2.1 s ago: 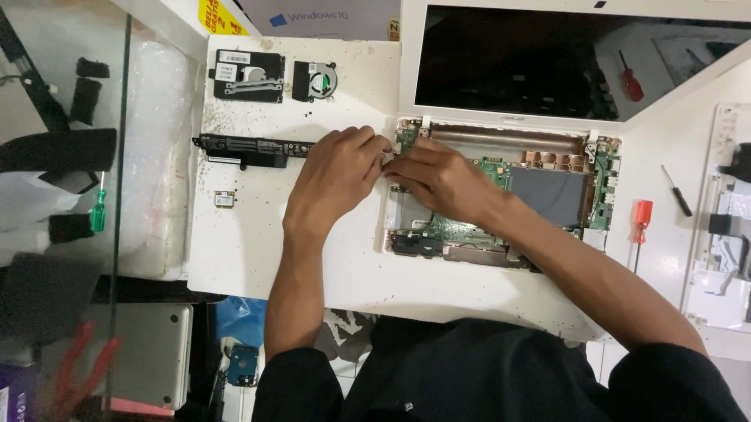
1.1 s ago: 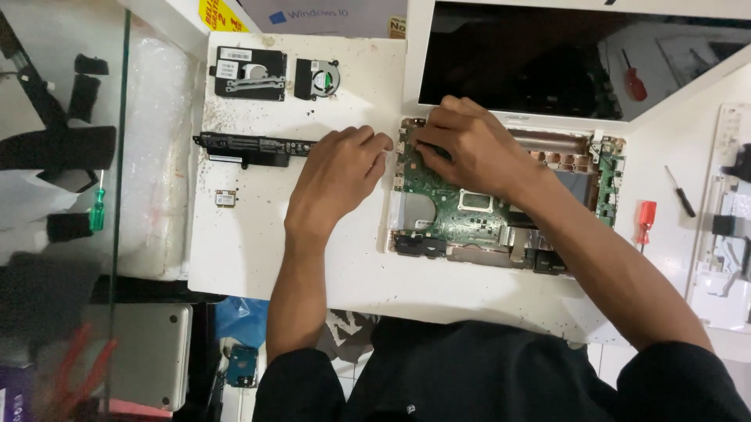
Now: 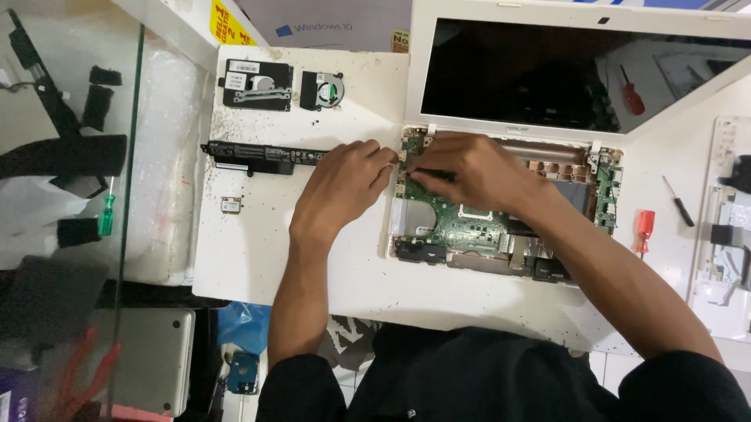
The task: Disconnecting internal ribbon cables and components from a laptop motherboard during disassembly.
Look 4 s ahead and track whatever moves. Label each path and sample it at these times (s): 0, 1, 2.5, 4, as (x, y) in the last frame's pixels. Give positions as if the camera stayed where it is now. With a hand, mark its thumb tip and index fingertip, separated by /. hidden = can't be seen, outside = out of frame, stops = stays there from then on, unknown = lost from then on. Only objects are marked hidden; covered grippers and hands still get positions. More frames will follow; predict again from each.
small black cleaning brush: (435, 173) (464, 188) (429, 240) (478, 211)
left hand: (389, 166)/(391, 160) (424, 158)/(427, 149) (392, 222)/(384, 222) (460, 211)/(469, 194)
right hand: (414, 174)/(410, 169) (447, 197)/(446, 189) (406, 244)/(407, 241) (461, 220)/(464, 213)

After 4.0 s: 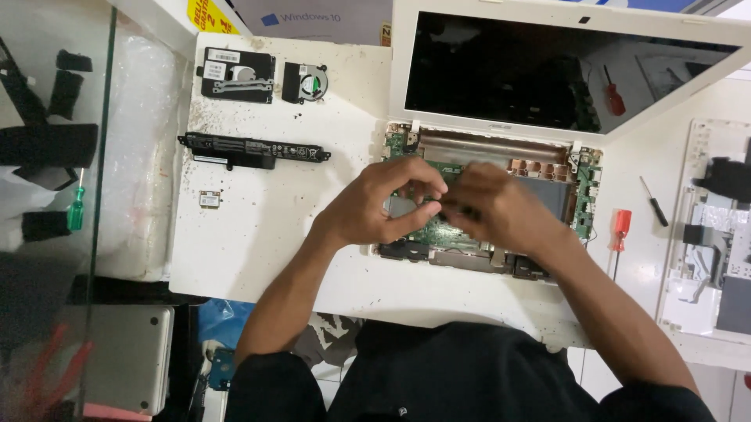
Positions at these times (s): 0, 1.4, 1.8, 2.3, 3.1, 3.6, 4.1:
small black cleaning brush: (458, 209) (490, 199) (503, 233) (523, 213) (493, 203) (480, 195) (483, 182)
left hand: (438, 209)/(447, 192) (435, 186)/(471, 185) (441, 193)/(466, 194) (450, 204)/(465, 206) (444, 189)/(451, 189) (440, 200)/(443, 203) (446, 215)/(437, 215)
right hand: (440, 218)/(444, 210) (467, 209)/(474, 205) (476, 240)/(480, 235) (493, 216)/(495, 211) (475, 201)/(475, 193) (461, 200)/(468, 191) (467, 184)/(470, 178)

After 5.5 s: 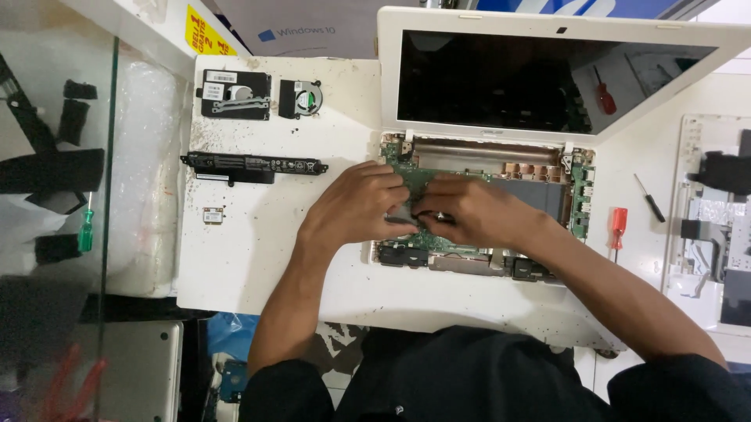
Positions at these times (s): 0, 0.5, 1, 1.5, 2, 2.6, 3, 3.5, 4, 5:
small black cleaning brush: (437, 216) (480, 187) (478, 218) (484, 258) (548, 233) (569, 234) (525, 242) (587, 227) (497, 253) (442, 262)
left hand: (416, 224)/(390, 214) (425, 235)/(397, 221) (431, 240)/(402, 225) (434, 240)/(405, 225) (438, 212)/(419, 206) (409, 245)/(406, 236) (395, 249)/(395, 246) (416, 241)/(414, 240) (407, 241)/(409, 240) (394, 251)/(391, 239)
right hand: (423, 212)/(424, 206) (459, 196)/(463, 194) (461, 222)/(468, 220) (467, 259)/(466, 253) (527, 246)/(525, 235) (562, 236)/(557, 224) (520, 249)/(514, 236) (577, 228)/(574, 219) (484, 252)/(482, 240) (429, 263)/(430, 256)

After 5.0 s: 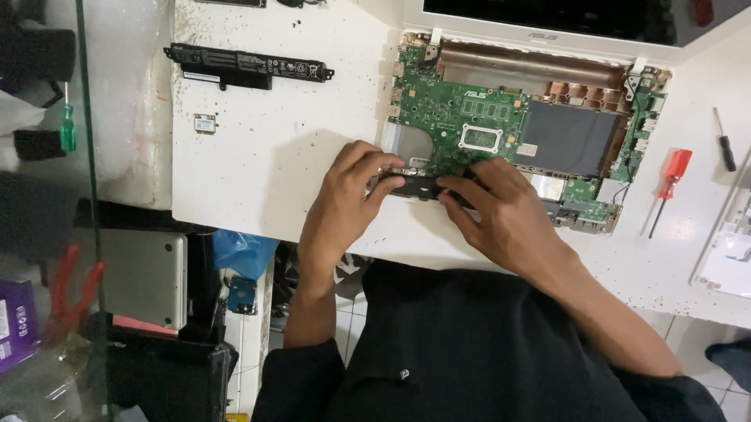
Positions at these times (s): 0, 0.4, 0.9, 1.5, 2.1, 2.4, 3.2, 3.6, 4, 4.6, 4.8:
small black cleaning brush: (458, 196) (434, 181) (448, 190) (467, 189) (498, 187) (483, 171) (435, 176) (435, 181) stops
left hand: (404, 178)/(402, 164) (402, 181)/(397, 175) (415, 187)/(412, 181) (419, 172)/(420, 167) (411, 165)/(418, 160) (395, 164)/(400, 152) (389, 182)/(383, 166) (392, 182)/(386, 166) (392, 180)/(393, 168) stops
right hand: (442, 195)/(444, 187) (421, 175)/(422, 169) (432, 185)/(431, 179) (448, 199)/(446, 197) (477, 178)/(477, 175) (460, 165)/(460, 158) (415, 170)/(416, 165) (415, 176)/(418, 175) (416, 180)/(418, 177) (415, 173)/(419, 170) (413, 172)/(419, 170)

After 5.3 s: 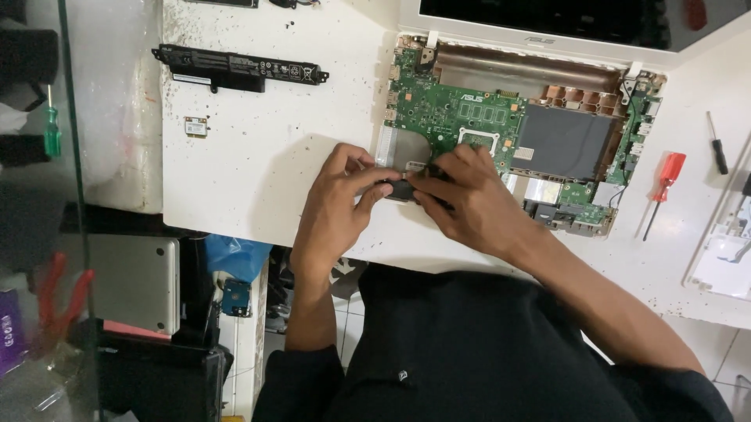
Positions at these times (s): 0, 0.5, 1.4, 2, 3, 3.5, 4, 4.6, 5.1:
small black cleaning brush: (439, 197) (455, 197) (487, 184) (537, 157) (467, 156) (459, 172) (440, 176) (446, 170) (458, 181)
left hand: (389, 187)/(396, 180) (416, 181)/(408, 179) (379, 179)/(381, 171) (404, 183)/(407, 175) (396, 181)/(411, 173) (398, 184)/(395, 163) (400, 196)/(393, 173) (402, 197)/(399, 177) (406, 201)/(400, 187)
right hand: (420, 190)/(418, 188) (432, 188)/(429, 183) (467, 173)/(453, 165) (533, 157)/(557, 133) (442, 152)/(439, 139) (435, 163)/(433, 152) (421, 166)/(418, 158) (430, 170)/(426, 157) (438, 175)/(434, 162)

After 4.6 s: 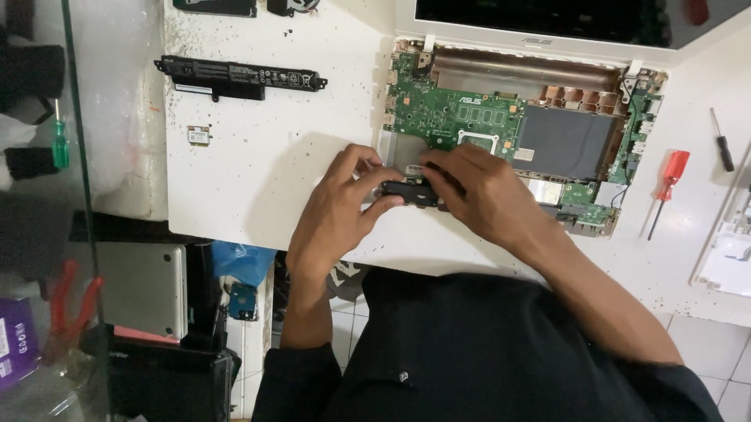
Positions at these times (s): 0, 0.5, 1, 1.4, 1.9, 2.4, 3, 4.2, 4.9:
small black cleaning brush: (444, 175) (456, 186) (476, 182) (523, 164) (571, 152) (490, 195) hidden hidden hidden
left hand: (401, 202)/(397, 182) (404, 206)/(399, 193) (398, 194)/(405, 188) (395, 194)/(395, 197) (398, 241)/(417, 198) (430, 259)/(431, 211) (437, 249)/(430, 208) (410, 226)/(418, 190) (414, 216)/(418, 188)
right hand: (427, 175)/(423, 162) (435, 180)/(431, 168) (454, 177)/(450, 164) (501, 167)/(502, 153) (576, 155)/(587, 135) (473, 196)/(468, 180) (440, 199)/(437, 193) (441, 186)/(446, 189) (447, 193)/(461, 197)

